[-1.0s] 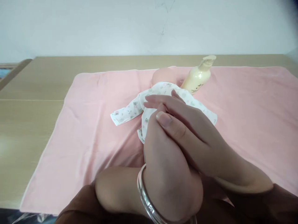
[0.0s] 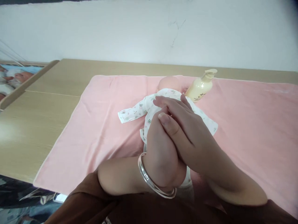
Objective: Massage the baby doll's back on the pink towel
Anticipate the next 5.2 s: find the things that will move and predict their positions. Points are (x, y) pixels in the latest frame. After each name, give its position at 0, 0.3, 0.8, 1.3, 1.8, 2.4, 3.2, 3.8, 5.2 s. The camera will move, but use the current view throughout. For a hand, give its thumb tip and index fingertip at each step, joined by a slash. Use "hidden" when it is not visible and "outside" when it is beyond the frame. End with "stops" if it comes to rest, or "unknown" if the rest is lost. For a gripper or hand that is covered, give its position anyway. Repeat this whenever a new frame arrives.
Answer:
left hand: (168, 110)/(183, 105) (171, 107)/(184, 108) (169, 108)/(182, 106) (165, 100)/(175, 101) (161, 97)/(166, 102) (159, 102)/(170, 103) unknown
right hand: (159, 116)/(148, 107) (161, 111)/(151, 103) (162, 109)/(150, 103) (157, 103)/(154, 90) (155, 105)/(155, 90) unknown

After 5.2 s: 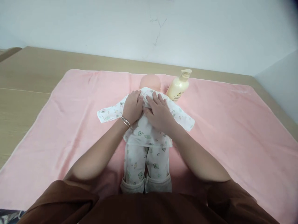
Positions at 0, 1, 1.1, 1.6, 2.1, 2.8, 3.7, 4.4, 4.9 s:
left hand: (141, 97)/(142, 92) (145, 101)/(144, 93) (143, 99)/(142, 93) (146, 103)/(145, 98) (127, 93)/(132, 91) (131, 89)/(137, 85) (170, 59)/(179, 67) (135, 81)/(145, 80) (120, 72)/(137, 77)
right hand: (145, 107)/(146, 97) (150, 105)/(152, 94) (148, 108)/(150, 96) (152, 105)/(157, 97) unknown

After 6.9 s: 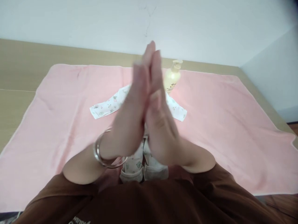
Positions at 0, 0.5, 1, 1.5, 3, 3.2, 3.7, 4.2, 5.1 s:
left hand: (140, 62)/(154, 45) (154, 66)/(170, 51) unknown
right hand: (142, 86)/(143, 54) (151, 94)/(145, 53) unknown

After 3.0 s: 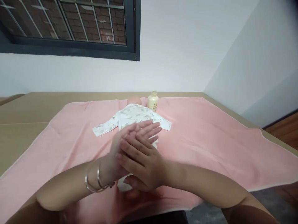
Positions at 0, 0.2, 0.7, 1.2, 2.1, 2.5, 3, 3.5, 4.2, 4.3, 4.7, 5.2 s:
left hand: (135, 122)/(145, 118) (114, 101)/(124, 102) (123, 108)/(126, 107) (126, 115)/(129, 112) (131, 113)/(131, 109) (133, 115)/(133, 111) (133, 114)/(133, 115) (132, 112)/(132, 111) (132, 112)/(131, 116) stops
right hand: (123, 182)/(112, 159) (131, 156)/(121, 146) (135, 124)/(127, 121) (135, 117)/(136, 110) (136, 112)/(139, 108) (136, 112)/(139, 109) (136, 113)/(137, 111) (136, 114)/(137, 110) (135, 116)/(137, 114) (135, 114)/(137, 115) (135, 117)/(137, 117) (137, 113)/(140, 113)

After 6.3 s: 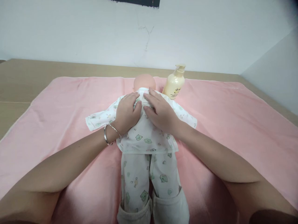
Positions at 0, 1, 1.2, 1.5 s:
left hand: (139, 101)/(141, 95) (138, 102)/(142, 97) (138, 102)/(142, 99) (137, 81)/(135, 77)
right hand: (147, 105)/(143, 95) (144, 107)/(141, 102) (142, 106)/(139, 100) (164, 99)/(153, 88)

